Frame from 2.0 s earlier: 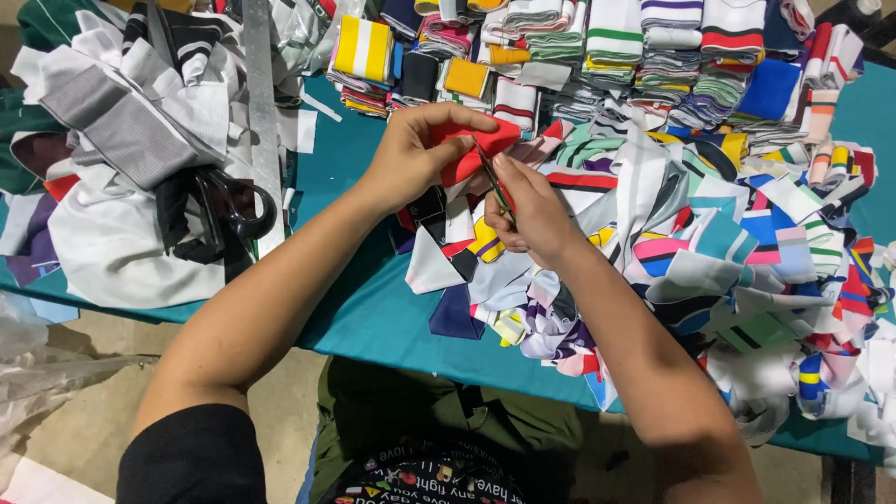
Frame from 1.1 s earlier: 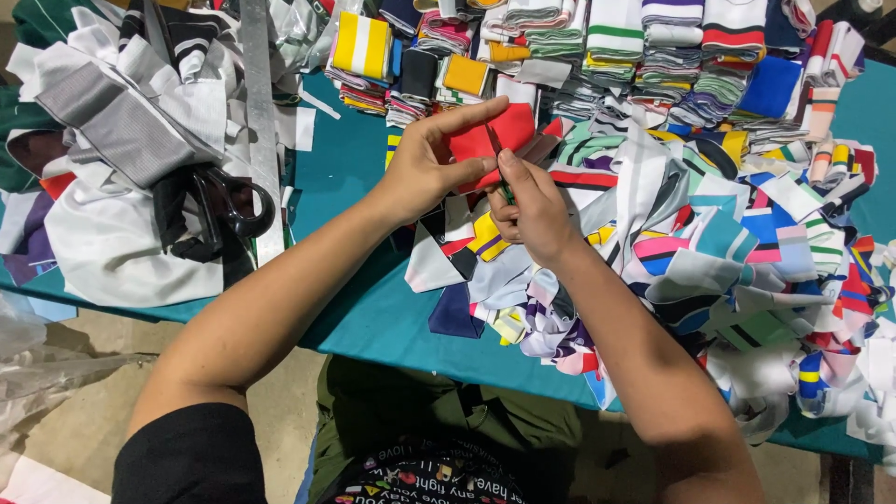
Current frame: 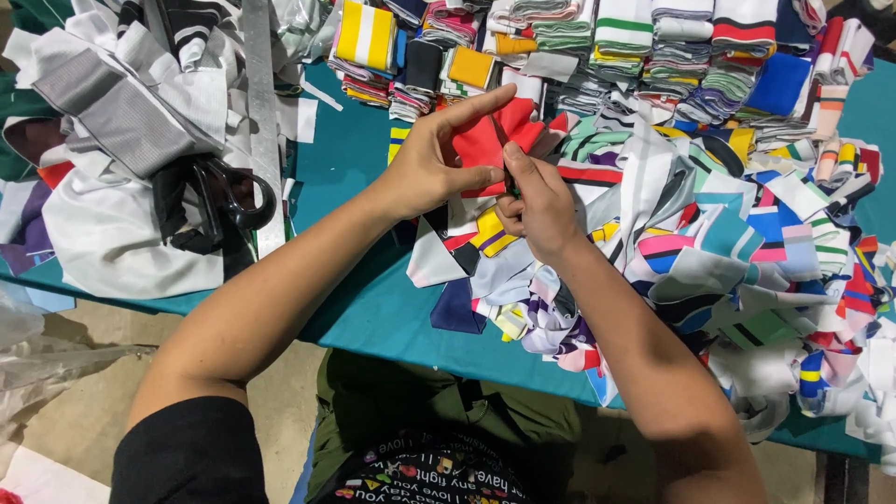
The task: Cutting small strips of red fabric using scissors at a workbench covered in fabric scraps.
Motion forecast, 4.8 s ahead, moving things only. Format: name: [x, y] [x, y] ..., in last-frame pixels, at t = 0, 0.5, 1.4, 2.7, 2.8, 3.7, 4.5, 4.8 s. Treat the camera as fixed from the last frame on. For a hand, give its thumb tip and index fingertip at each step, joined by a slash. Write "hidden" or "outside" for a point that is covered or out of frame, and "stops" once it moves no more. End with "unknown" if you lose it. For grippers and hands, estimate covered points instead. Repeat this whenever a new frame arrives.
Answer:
right hand: [511, 144]/[517, 183] [508, 146]/[507, 183] [501, 154]/[493, 176] [506, 149]/[512, 182] stops

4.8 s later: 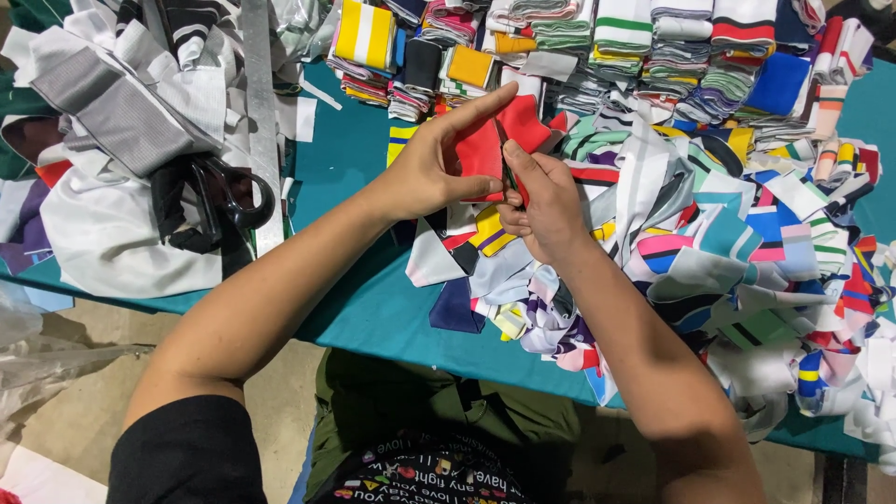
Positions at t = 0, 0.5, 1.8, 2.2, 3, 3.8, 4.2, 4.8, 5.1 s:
red fabric piece with white edge: [494, 143] [493, 141] [481, 132] [489, 130] [491, 133] [454, 146] [469, 140] [475, 133] [480, 139]
small red and green thread snips: [510, 167] [509, 165] [502, 167] [506, 165] [508, 165] [491, 163] [509, 174] [502, 182] [503, 179]
left hand: [502, 186]/[513, 89] [501, 184]/[512, 89] [486, 136]/[497, 92] [494, 150]/[504, 86] [481, 123]/[506, 91] [435, 112]/[476, 118] [452, 124]/[482, 114] [483, 146]/[498, 99] [493, 164]/[507, 107]
right hand: [509, 142]/[506, 176] [507, 143]/[508, 178] [503, 145]/[493, 179] [506, 144]/[498, 180] [506, 146]/[495, 175] [494, 160]/[481, 176] [515, 153]/[486, 152] [512, 150]/[479, 189] [513, 146]/[481, 193]

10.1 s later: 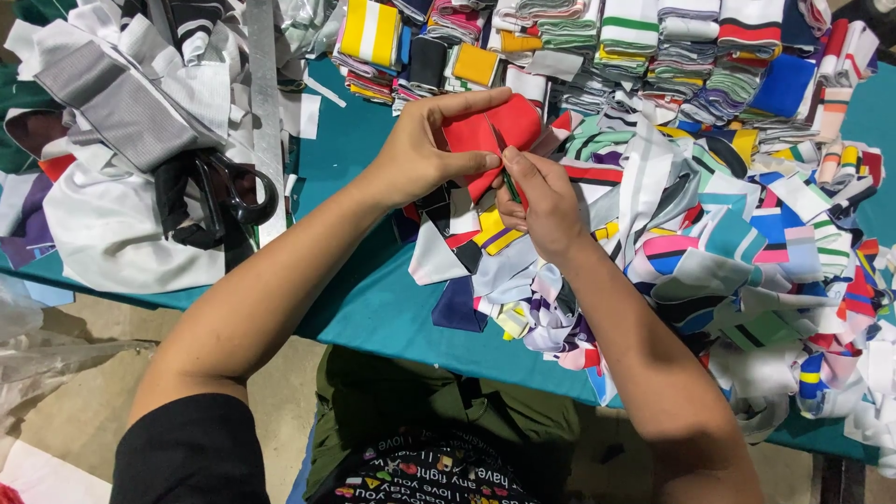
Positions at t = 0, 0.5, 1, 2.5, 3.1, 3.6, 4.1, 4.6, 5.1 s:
red fabric piece with white edge: [489, 136] [488, 135] [489, 134] [464, 132] [450, 173] [479, 118] [476, 134] [476, 134] [488, 137]
small red and green thread snips: [508, 168] [510, 168] [510, 168] [505, 179] [523, 174] [561, 143] [495, 188] stops
left hand: [498, 161]/[507, 93] [499, 162]/[506, 89] [499, 162]/[506, 88] [451, 106]/[493, 118] [463, 134]/[467, 164] [467, 110]/[487, 121] [477, 135]/[503, 115] [484, 145]/[501, 112] [499, 163]/[520, 104]
right hand: [507, 151]/[501, 188] [509, 149]/[502, 185] [508, 150]/[504, 183] [510, 149]/[488, 186] [532, 141]/[499, 172] [589, 127]/[555, 118] [499, 161]/[471, 179] [503, 158]/[474, 181] [503, 157]/[480, 176]

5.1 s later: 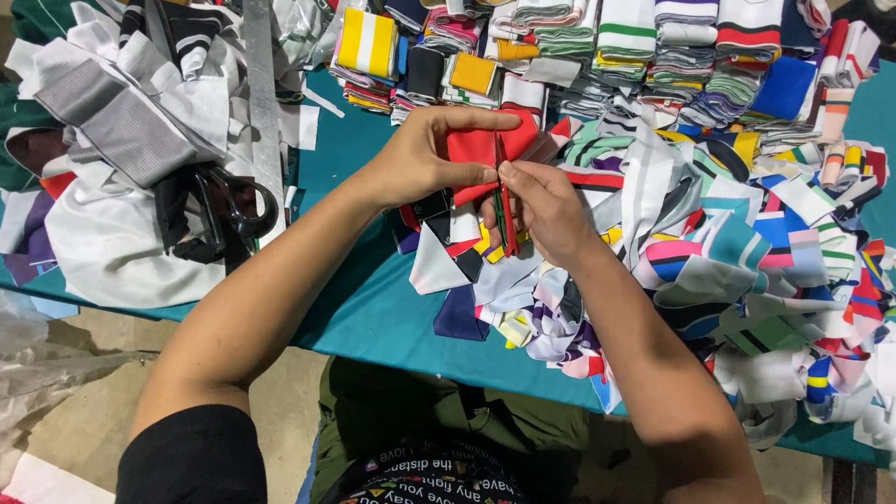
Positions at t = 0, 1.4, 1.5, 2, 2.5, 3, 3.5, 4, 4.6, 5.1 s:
left hand: [499, 173]/[520, 114] [493, 181]/[519, 108] [494, 183]/[519, 107] [496, 180]/[517, 104] [491, 155]/[516, 102] [492, 174]/[517, 106] [492, 178]/[517, 109] stops

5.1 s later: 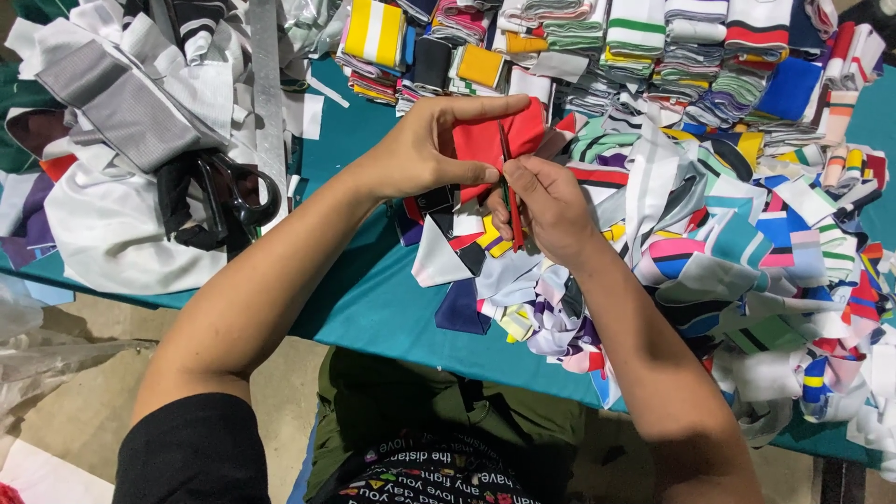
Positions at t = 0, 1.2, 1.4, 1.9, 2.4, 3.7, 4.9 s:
red fabric piece with white edge: [496, 140] [499, 140] [499, 141] [498, 138] [498, 133] [484, 123] [503, 136]
small red and green thread snips: [511, 186] [518, 171] [518, 171] [518, 171] [515, 170] [521, 175] [528, 175]
left hand: [499, 177]/[528, 102] [512, 168]/[526, 106] [510, 172]/[528, 109] [507, 170]/[524, 96] [509, 168]/[522, 94] [496, 143]/[512, 87] [515, 163]/[525, 95]
right hand: [507, 166]/[497, 191] [523, 147]/[512, 190] [523, 148]/[508, 188] [523, 147]/[510, 189] [520, 149]/[509, 187] [523, 152]/[512, 179] [527, 143]/[513, 163]

